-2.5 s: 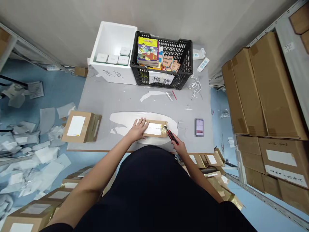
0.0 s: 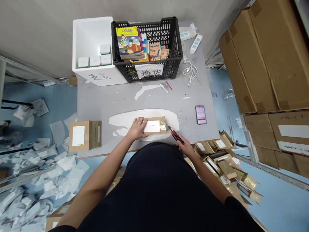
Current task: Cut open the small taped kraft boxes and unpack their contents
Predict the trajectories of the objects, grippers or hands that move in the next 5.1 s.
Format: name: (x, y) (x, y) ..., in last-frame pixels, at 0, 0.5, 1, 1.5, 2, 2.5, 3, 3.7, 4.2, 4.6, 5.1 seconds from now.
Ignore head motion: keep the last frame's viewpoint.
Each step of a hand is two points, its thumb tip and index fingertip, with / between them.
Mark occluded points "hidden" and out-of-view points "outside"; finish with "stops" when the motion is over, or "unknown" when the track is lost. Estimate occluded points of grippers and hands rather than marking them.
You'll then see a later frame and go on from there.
red and black utility knife: (176, 136) (173, 134) (177, 136) (162, 115) (168, 127) (169, 117) (173, 131) (174, 130) (174, 132) (174, 134) (174, 139)
left hand: (147, 135)/(147, 120) (147, 136)/(147, 120) (148, 136)/(147, 120) (150, 132)/(146, 124) (144, 123)/(142, 111) (144, 138)/(138, 124) (151, 137)/(153, 121) stops
right hand: (177, 142)/(176, 134) (175, 140)/(173, 131) (176, 141)/(179, 134) (163, 118)/(162, 114) (168, 128)/(169, 126) (169, 119)/(169, 116) (174, 136)/(175, 128) (175, 137)/(174, 127) (175, 140)/(174, 130) (175, 141)/(174, 131) (174, 146)/(173, 134)

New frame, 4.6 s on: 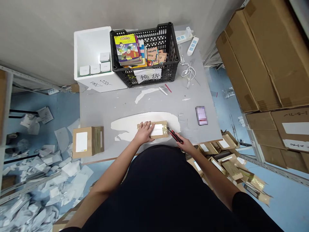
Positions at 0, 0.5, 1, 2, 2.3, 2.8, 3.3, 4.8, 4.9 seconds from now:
small taped kraft box: (154, 130) (154, 130) (153, 130) (153, 131) (153, 131) (153, 122) (153, 120) (153, 126) (152, 126)
red and black utility knife: (176, 136) (175, 141) (176, 142) (184, 122) (183, 121) (181, 123) (181, 123) (157, 127) (151, 129)
left hand: (153, 140)/(155, 124) (153, 139)/(155, 124) (153, 140)/(155, 124) (135, 127)/(134, 124) (135, 124)/(142, 128) (139, 123)/(140, 120) (136, 118)/(140, 120) (150, 143)/(152, 134) (150, 143)/(152, 134)
right hand: (176, 143)/(175, 133) (176, 148)/(174, 137) (178, 151)/(175, 139) (185, 125)/(185, 121) (177, 125)/(177, 122) (169, 119)/(166, 117) (168, 115)/(166, 113) (163, 132)/(158, 125) (157, 133)/(150, 129)

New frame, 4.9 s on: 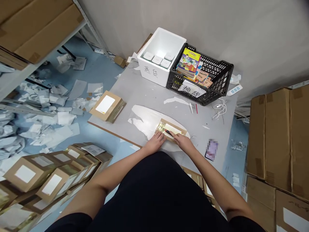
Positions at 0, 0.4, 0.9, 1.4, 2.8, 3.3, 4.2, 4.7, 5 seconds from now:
red and black utility knife: (170, 133) (169, 132) (170, 132) (172, 132) (192, 144) (195, 146) (189, 145) stops
left hand: (162, 143)/(168, 137) (162, 144)/(168, 137) (161, 143)/(168, 137) (161, 143)/(167, 137) (161, 143)/(168, 138) (161, 142)/(167, 138) (164, 138)/(172, 129) (165, 139)/(174, 128) (167, 140)/(175, 128)
right hand: (174, 140)/(170, 132) (172, 137)/(167, 131) (175, 137)/(168, 130) (178, 137)/(169, 131) (202, 149)/(190, 141) (206, 153)/(193, 143) (191, 151)/(191, 145) (191, 152)/(191, 145) (190, 153)/(191, 145)

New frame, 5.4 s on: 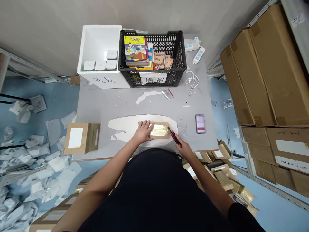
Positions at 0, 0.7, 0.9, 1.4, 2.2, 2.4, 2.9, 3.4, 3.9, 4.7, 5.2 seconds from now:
red and black utility knife: (175, 137) (175, 142) (175, 142) (175, 146) (167, 119) (160, 112) (166, 114) (171, 116) (177, 131) (174, 132) (175, 136)
left hand: (152, 140)/(154, 125) (152, 139)/(153, 124) (152, 139)/(154, 124) (152, 139)/(154, 124) (153, 138)/(149, 128) (152, 139)/(151, 131) (150, 133)/(151, 120) (148, 137)/(146, 125) (154, 138)/(157, 123) (154, 138)/(157, 124) unknown
right hand: (176, 145)/(175, 134) (176, 149)/(175, 138) (176, 151)/(175, 140) (177, 155)/(175, 143) (166, 124)/(167, 119) (160, 118)/(160, 112) unknown

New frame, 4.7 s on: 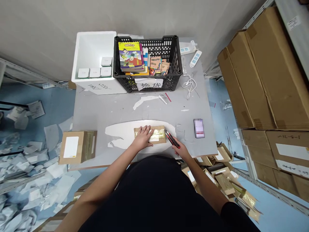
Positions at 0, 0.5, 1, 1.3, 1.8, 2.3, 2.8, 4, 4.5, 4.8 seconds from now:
red and black utility knife: (172, 139) (173, 143) (175, 147) (175, 149) (173, 140) (172, 140) (173, 144) (188, 143) (187, 136) (177, 150)
right hand: (172, 147)/(173, 137) (174, 150)/(174, 139) (175, 153)/(173, 142) (176, 156)/(175, 144) (173, 147)/(173, 137) (172, 148)/(173, 138) (174, 152)/(173, 140) (185, 143)/(187, 139) (185, 137)/(188, 132) (163, 138)/(159, 133)

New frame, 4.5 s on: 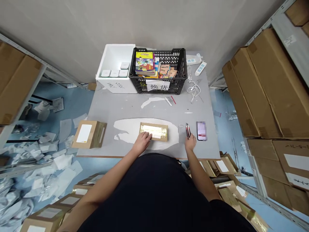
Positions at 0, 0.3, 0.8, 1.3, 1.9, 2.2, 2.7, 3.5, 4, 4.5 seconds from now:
red and black utility knife: (188, 131) (177, 132) stops
left hand: (149, 141)/(153, 135) (149, 140)/(153, 135) (148, 139)/(152, 135) (149, 138)/(152, 135) (149, 139)/(151, 136) (149, 139)/(151, 132) (149, 138)/(150, 138) (147, 137)/(147, 138) (147, 138)/(146, 135) (141, 132)/(142, 132)
right hand: (187, 136)/(190, 133) (165, 133)/(162, 128) (158, 132)/(153, 127) (154, 131)/(151, 125) (157, 124)/(152, 122) (157, 123)/(154, 121) (157, 123)/(155, 121) (155, 134)/(154, 134) (158, 137)/(158, 134) (166, 134)/(166, 134)

